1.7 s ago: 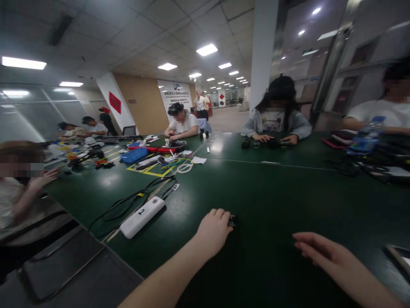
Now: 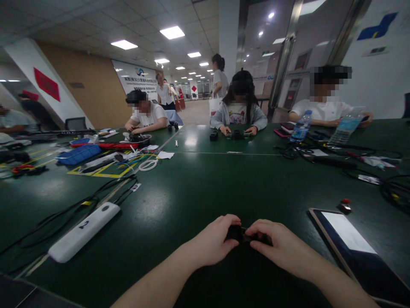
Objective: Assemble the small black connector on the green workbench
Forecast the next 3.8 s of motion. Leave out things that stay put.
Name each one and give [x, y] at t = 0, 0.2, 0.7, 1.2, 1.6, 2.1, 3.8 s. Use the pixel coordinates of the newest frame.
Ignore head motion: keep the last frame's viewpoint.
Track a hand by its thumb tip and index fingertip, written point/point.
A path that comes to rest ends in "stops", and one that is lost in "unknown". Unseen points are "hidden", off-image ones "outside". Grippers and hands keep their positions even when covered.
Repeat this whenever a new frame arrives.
small black connector: [238, 234] [237, 234] [237, 230] [233, 226] [233, 226] [233, 225] [237, 223]
tiny connector insert: hidden hidden hidden [282, 204] [279, 204] [260, 206] hidden
left hand: [237, 244]/[242, 224] [237, 245]/[242, 224] [237, 242]/[242, 224] [231, 236]/[236, 217] [232, 237]/[236, 217] [233, 238]/[236, 217] [244, 232]/[242, 219]
right hand: [253, 243]/[245, 239] [251, 247]/[243, 238] [251, 234]/[247, 229] [283, 204]/[284, 201] [282, 204]/[282, 201] [264, 209]/[262, 203] [246, 227]/[240, 221]

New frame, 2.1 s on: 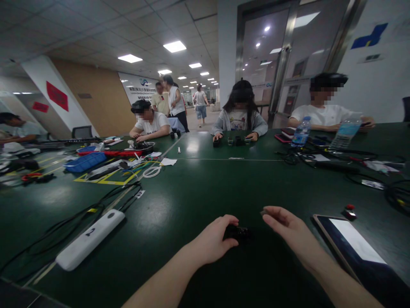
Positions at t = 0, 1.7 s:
left hand: [237, 245]/[240, 223] [248, 239]/[246, 226]
right hand: [267, 215]/[265, 209] [249, 234]/[244, 228]

